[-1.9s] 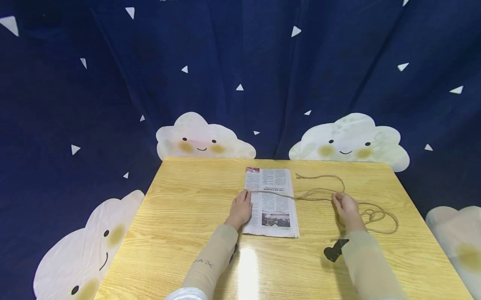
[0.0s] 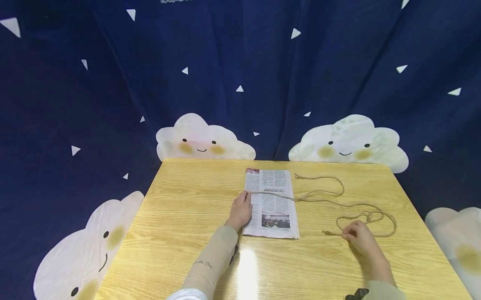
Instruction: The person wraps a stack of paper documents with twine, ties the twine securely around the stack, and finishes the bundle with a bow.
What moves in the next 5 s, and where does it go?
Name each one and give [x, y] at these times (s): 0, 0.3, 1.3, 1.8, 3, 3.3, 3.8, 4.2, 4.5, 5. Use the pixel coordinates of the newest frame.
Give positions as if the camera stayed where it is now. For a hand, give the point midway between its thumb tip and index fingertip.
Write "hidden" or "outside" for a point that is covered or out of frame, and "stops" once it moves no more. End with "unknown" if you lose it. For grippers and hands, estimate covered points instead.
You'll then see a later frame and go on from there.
brown twine: [293, 199] [293, 198] [290, 198] [285, 197] [274, 201] stops
right hand: [345, 234] [338, 215] [298, 189] [289, 191] [278, 194] [289, 199] [281, 200] [294, 190] [318, 189] [318, 196]

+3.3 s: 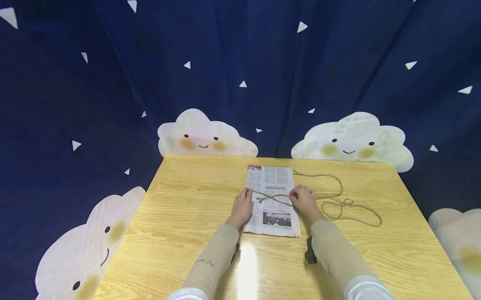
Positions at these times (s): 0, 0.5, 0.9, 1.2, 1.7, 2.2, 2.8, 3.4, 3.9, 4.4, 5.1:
left hand: [254, 195] [254, 195] [254, 195] [255, 194] [258, 199] [241, 199] [209, 201] [195, 201] [246, 193] [259, 200] [233, 195]
right hand: [291, 197] [283, 197] [296, 188] [320, 187] [320, 195] [322, 193] [325, 195] [325, 197] [320, 197] [310, 198] [316, 197]

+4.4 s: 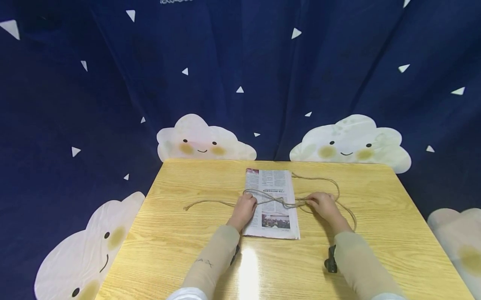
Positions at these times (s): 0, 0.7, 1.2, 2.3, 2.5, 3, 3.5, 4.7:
left hand: [258, 203] [232, 198] [230, 200] [246, 196] [241, 196] [223, 195] [220, 198] [238, 193]

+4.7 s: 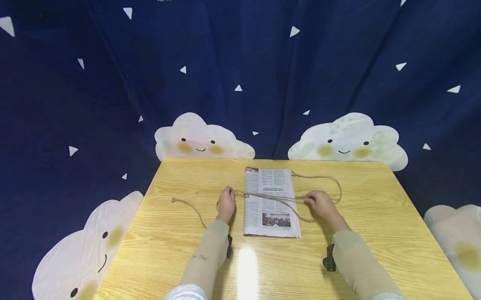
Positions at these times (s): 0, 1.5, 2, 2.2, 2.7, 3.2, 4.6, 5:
left hand: [237, 192] [248, 196] [243, 195] [238, 193] [229, 193] [232, 191] [247, 196] [239, 194]

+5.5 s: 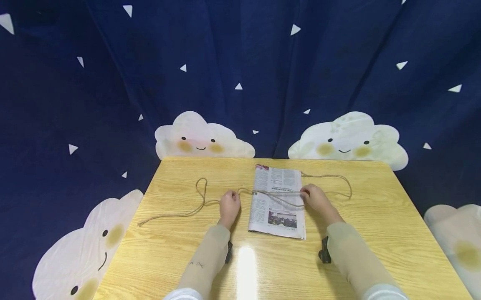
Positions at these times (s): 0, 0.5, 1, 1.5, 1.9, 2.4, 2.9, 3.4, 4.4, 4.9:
left hand: [239, 196] [263, 215] [270, 225] [260, 218] [253, 209] [251, 202] [249, 201] [246, 207] [231, 210] [237, 207]
right hand: [303, 193] [300, 190] [299, 194] [298, 202] [298, 217] [287, 231] [299, 217] [313, 209] stops

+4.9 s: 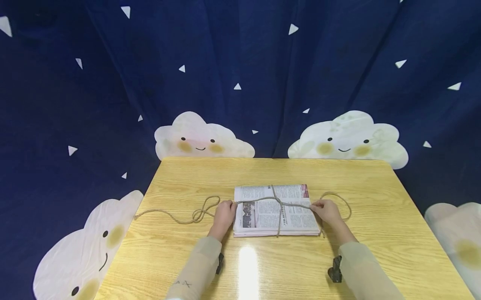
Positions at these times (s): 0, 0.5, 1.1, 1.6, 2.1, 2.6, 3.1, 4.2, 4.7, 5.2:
stack of folded newspapers: [274, 209] [274, 209] [275, 211] [275, 211] [276, 212] [278, 211] [276, 213] [277, 185] [277, 185] [273, 203]
brown twine: [279, 201] [278, 202] [278, 204] [279, 204] [280, 203] [282, 203] [282, 204] [284, 181] [280, 185] [274, 202]
left hand: [237, 207] [238, 205] [237, 208] [237, 206] [238, 207] [241, 202] [240, 205] [238, 180] [237, 180] [236, 194]
right hand: [314, 207] [312, 207] [314, 210] [316, 210] [318, 211] [318, 210] [318, 211] [322, 186] [322, 184] [316, 198]

